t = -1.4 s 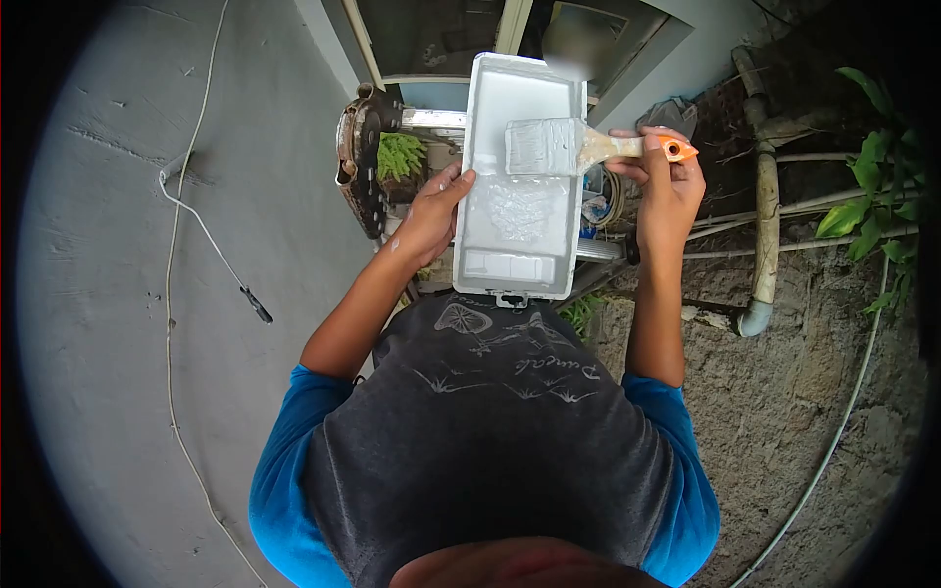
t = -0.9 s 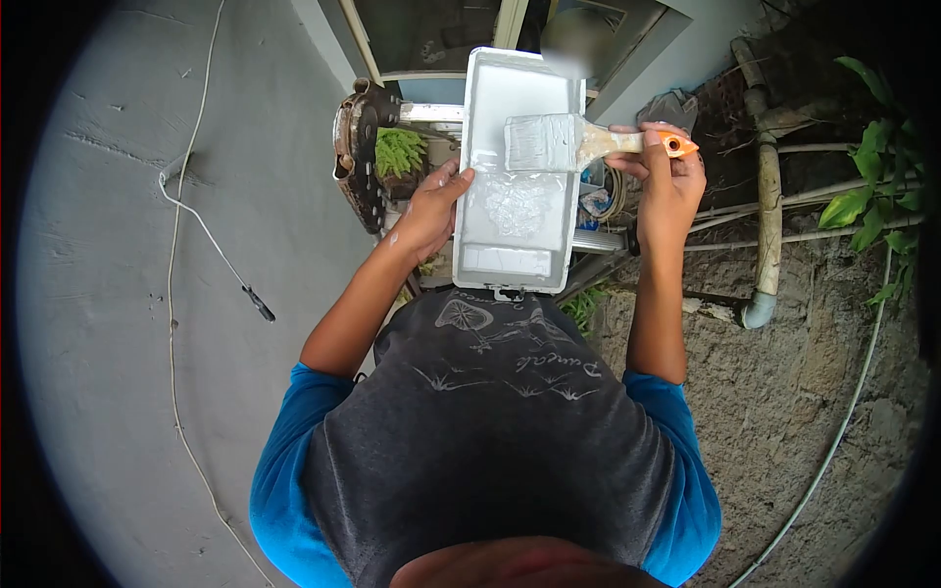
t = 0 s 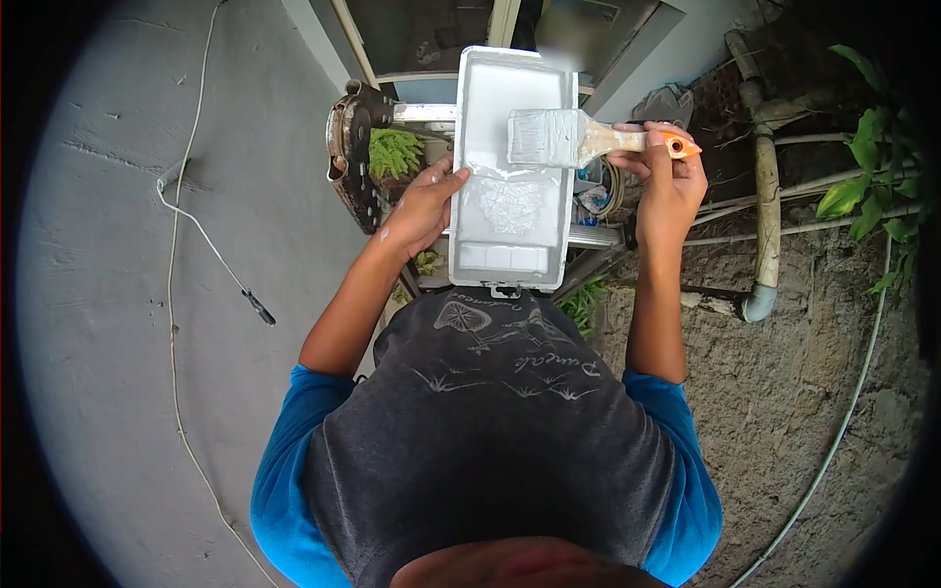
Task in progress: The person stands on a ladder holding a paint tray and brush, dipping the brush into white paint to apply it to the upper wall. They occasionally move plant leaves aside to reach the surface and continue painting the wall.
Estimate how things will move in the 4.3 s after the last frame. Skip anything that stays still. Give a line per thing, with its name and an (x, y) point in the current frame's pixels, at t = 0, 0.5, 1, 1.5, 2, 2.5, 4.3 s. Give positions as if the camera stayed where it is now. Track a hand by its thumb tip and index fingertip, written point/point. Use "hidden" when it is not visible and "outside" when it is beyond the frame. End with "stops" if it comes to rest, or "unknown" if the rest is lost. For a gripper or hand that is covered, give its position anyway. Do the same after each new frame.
paintbrush with orange-tipped wooden handle: (594, 138) (587, 150) (588, 147) (587, 152) (570, 210) (572, 225) (564, 219)
left hand: (469, 170)/(472, 160) (468, 164)/(470, 155) (459, 145)/(484, 155) (462, 136)/(480, 150) (461, 139)/(497, 148) unknown
right hand: (655, 131)/(648, 124) (645, 143)/(637, 133) (651, 144)/(642, 134) (645, 149)/(639, 140) (623, 201)/(615, 198) (596, 251)/(584, 244) unknown

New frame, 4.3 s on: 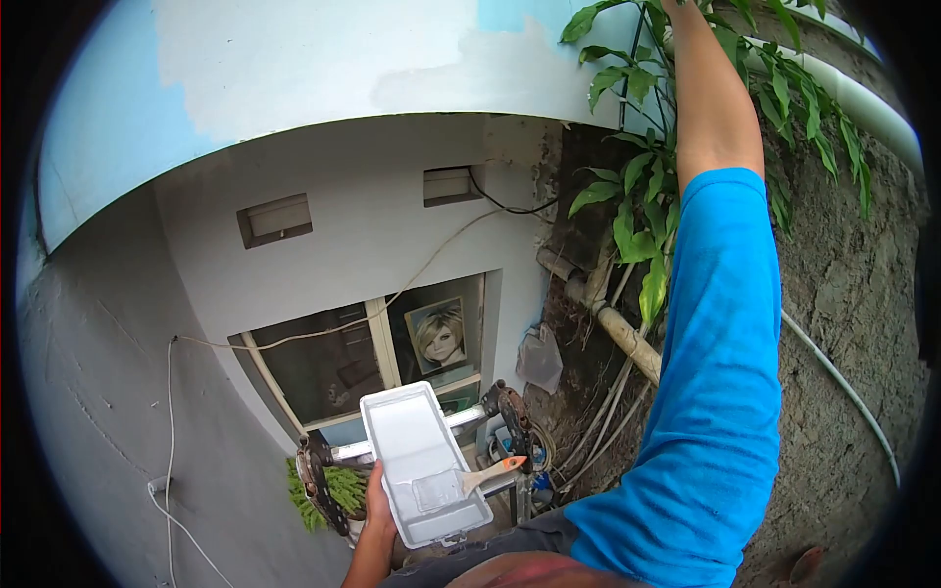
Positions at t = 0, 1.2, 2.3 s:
right hand: outside (605, 18)/(603, 5) (187, 486)/(167, 468)

